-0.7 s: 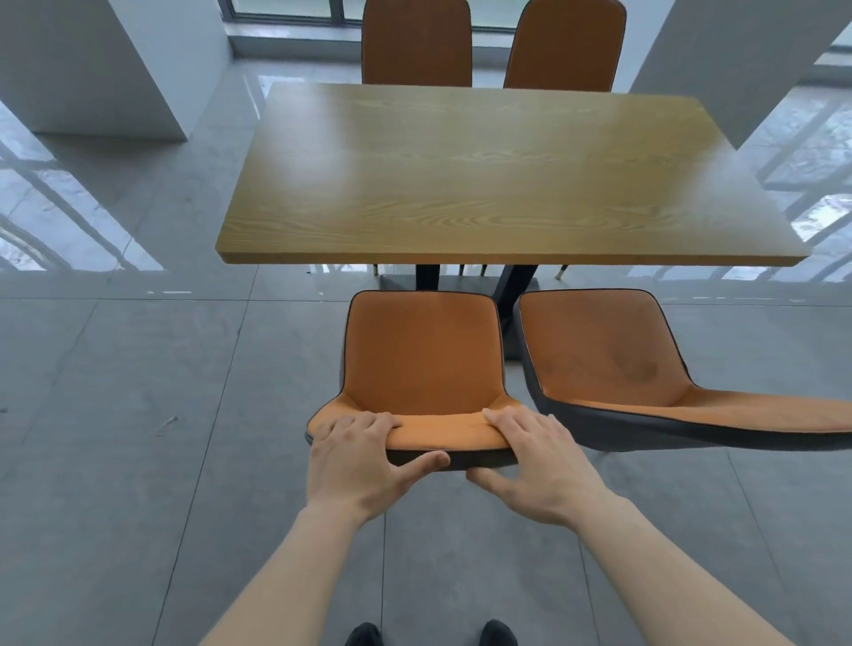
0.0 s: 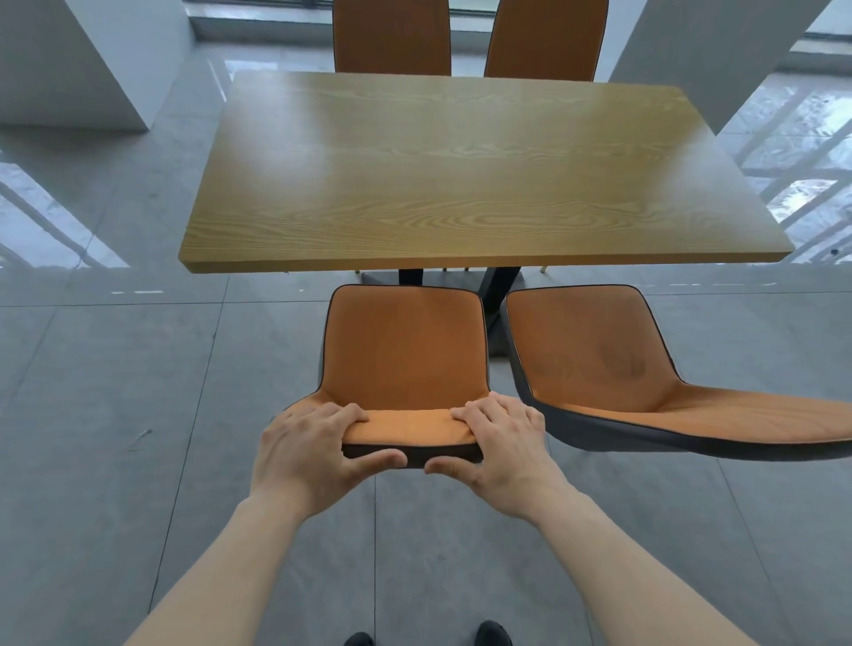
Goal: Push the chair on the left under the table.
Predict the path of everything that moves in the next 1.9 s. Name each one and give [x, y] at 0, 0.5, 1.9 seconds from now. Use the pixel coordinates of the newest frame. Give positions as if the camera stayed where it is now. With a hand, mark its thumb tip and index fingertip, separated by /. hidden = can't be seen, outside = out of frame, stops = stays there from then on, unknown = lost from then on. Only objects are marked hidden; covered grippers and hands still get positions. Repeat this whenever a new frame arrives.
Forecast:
orange padded chair: [403, 376] [400, 399] [406, 406]
left hand: [404, 451]/[365, 421] [408, 483]/[363, 453] [419, 490]/[374, 448]
right hand: [428, 459]/[451, 410] [433, 492]/[453, 435] [442, 502]/[465, 436]

